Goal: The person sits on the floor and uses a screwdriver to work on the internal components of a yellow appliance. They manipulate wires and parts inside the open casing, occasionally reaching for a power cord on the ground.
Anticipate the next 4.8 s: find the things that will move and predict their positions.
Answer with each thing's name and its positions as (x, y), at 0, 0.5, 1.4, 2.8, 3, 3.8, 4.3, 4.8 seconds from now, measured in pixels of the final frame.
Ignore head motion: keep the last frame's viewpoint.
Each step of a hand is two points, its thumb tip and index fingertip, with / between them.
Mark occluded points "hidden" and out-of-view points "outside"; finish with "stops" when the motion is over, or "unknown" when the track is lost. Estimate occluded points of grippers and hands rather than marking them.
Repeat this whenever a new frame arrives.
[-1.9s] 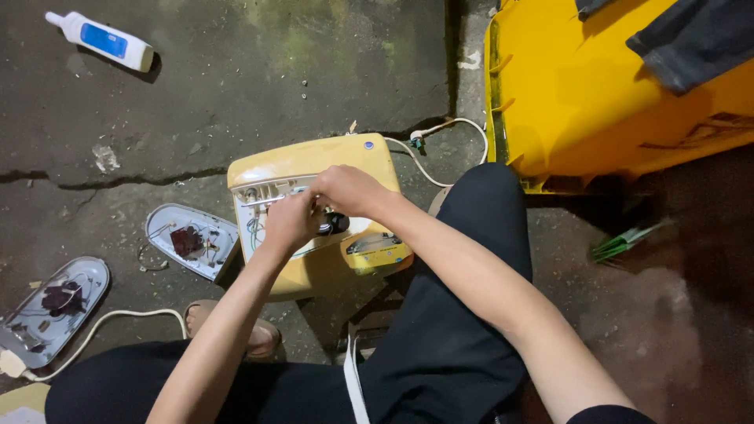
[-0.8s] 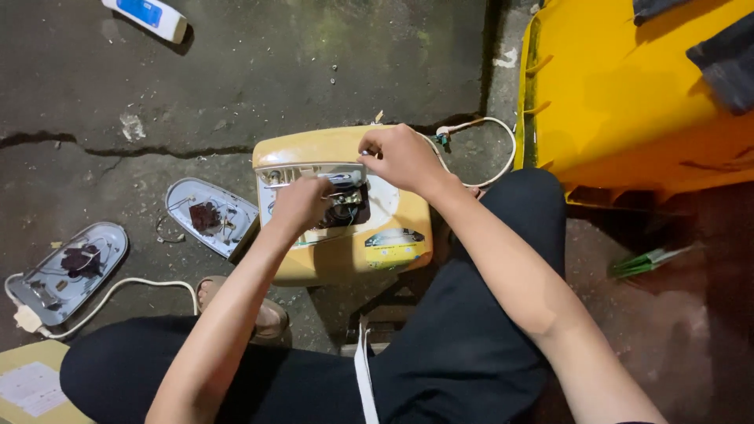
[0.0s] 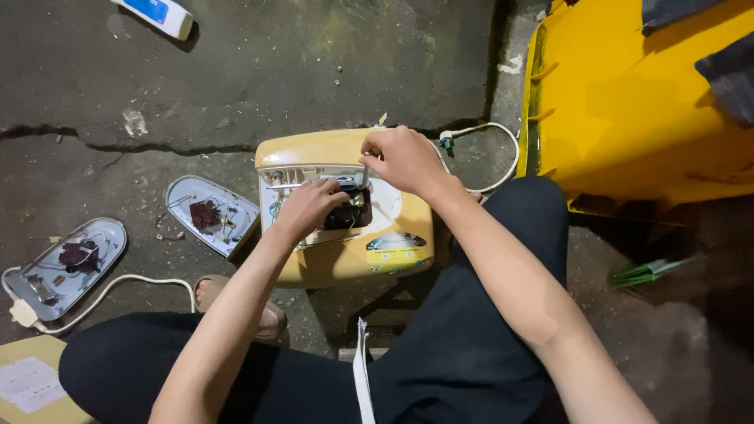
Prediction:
small metal wrench: (365, 171) (360, 172) (354, 180) (346, 189) hidden hidden hidden hidden
left hand: (331, 211)/(338, 201) (332, 202)/(338, 198) (339, 197)/(343, 184) (344, 203)/(343, 194) (344, 202)/(345, 197) (314, 190)/(309, 182) (327, 206)/(324, 193) (337, 211)/(337, 187)
right hand: (368, 160)/(365, 153) (362, 159)/(361, 154) (355, 171)/(356, 167) (351, 186)/(354, 183) (351, 183)/(354, 182) (334, 179)/(333, 176) (327, 180)/(329, 179) (367, 178)/(366, 177)

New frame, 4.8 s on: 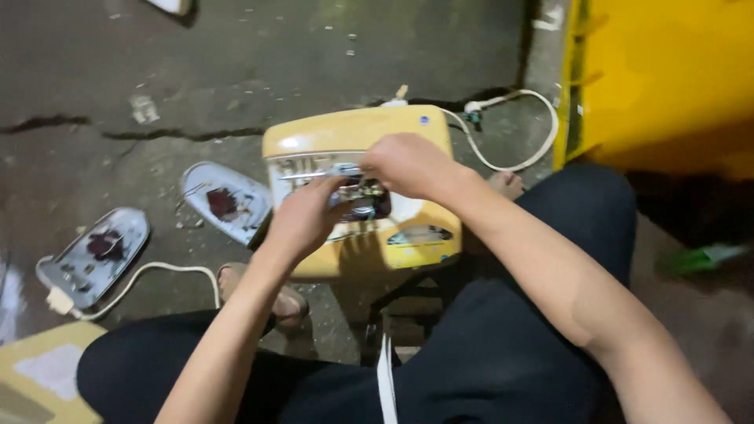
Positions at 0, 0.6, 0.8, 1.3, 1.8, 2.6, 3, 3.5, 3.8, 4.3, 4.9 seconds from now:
left hand: (344, 209)/(343, 182) (347, 191)/(357, 186) (348, 191)/(358, 186) (351, 192)/(359, 190) (348, 196)/(349, 199) (358, 194)/(361, 191) (356, 195)/(364, 187) (356, 192)/(362, 182) stops
right hand: (376, 172)/(375, 172) (358, 177)/(370, 187) (359, 178)/(370, 187) (367, 182)/(371, 188) (367, 177)/(360, 190) (375, 173)/(359, 190) (375, 177)/(358, 191) (370, 173)/(365, 167) (367, 177)/(362, 171) (367, 178)/(362, 174) (371, 175)/(368, 170)

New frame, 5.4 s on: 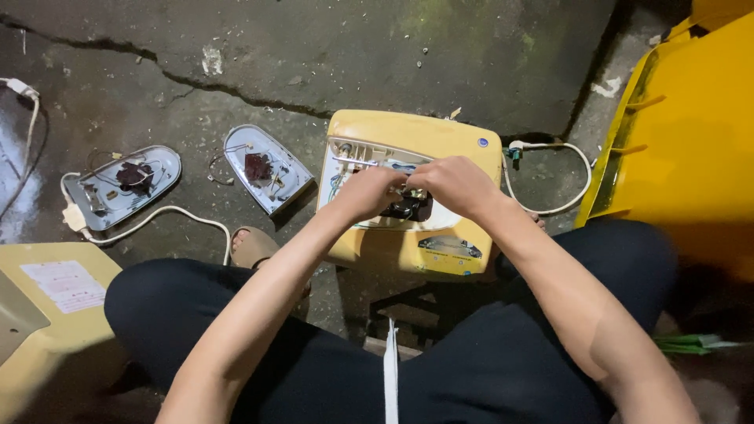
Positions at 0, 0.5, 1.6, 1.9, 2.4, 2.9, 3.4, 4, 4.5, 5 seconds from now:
small metal wrench: (406, 186) (419, 173) (416, 184) (416, 180) (411, 184) (413, 186) (415, 189) (418, 181) (415, 183) (410, 186)
left hand: (397, 196)/(403, 189) (407, 183)/(412, 181) (405, 183)/(399, 187) (402, 182)/(399, 185) (402, 190)/(402, 185) (406, 187)/(407, 191) (392, 179)/(398, 173) (314, 195)/(308, 186) stops
right hand: (426, 174)/(411, 184) (425, 176)/(421, 173) (420, 182)/(416, 179) (421, 180)/(419, 177) (430, 173)/(418, 180) (421, 182)/(421, 186) (429, 176)/(417, 183) (426, 179)/(425, 177) (427, 180)/(426, 180) (432, 171)/(416, 180)

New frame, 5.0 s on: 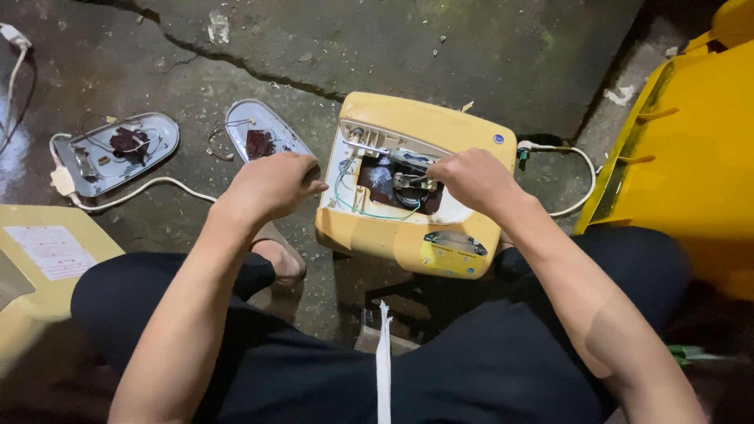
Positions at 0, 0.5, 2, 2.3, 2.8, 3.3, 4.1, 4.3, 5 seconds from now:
small metal wrench: (419, 179) (433, 171) (428, 171) (427, 173) (425, 172) (425, 176) (429, 174) (433, 174) (425, 175)
left hand: (318, 184)/(310, 172) (359, 261)/(354, 257) (391, 286)/(389, 285) (391, 285)/(389, 285) (390, 288)/(389, 286) (385, 290)/(387, 287) (388, 287)/(388, 285) (389, 288)/(388, 286) (385, 292)/(389, 285)
right hand: (443, 166)/(426, 174) (443, 172)/(440, 167) (445, 171)/(440, 169) (444, 173)/(440, 170) (436, 168)/(435, 167) (435, 173)/(434, 170) (452, 170)/(439, 169) (450, 170)/(442, 167) (439, 172)/(434, 169)

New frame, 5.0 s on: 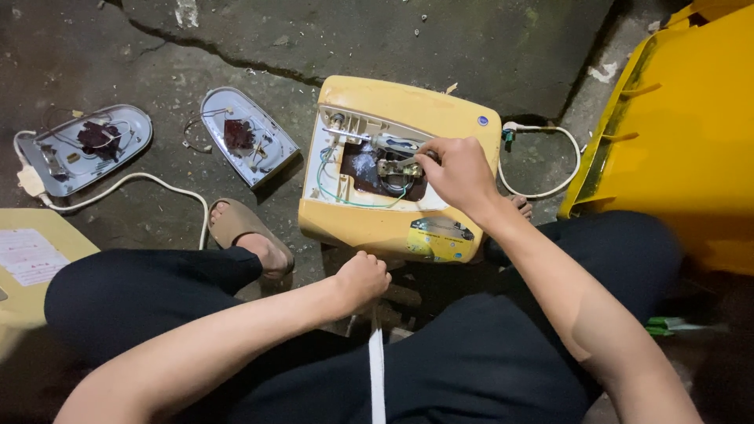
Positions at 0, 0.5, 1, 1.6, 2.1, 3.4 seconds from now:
right hand: (423, 159)/(418, 156) (423, 161)/(421, 159) (424, 168)/(418, 169) (442, 157)/(430, 162) (431, 164)/(426, 159) (435, 159)/(423, 165)

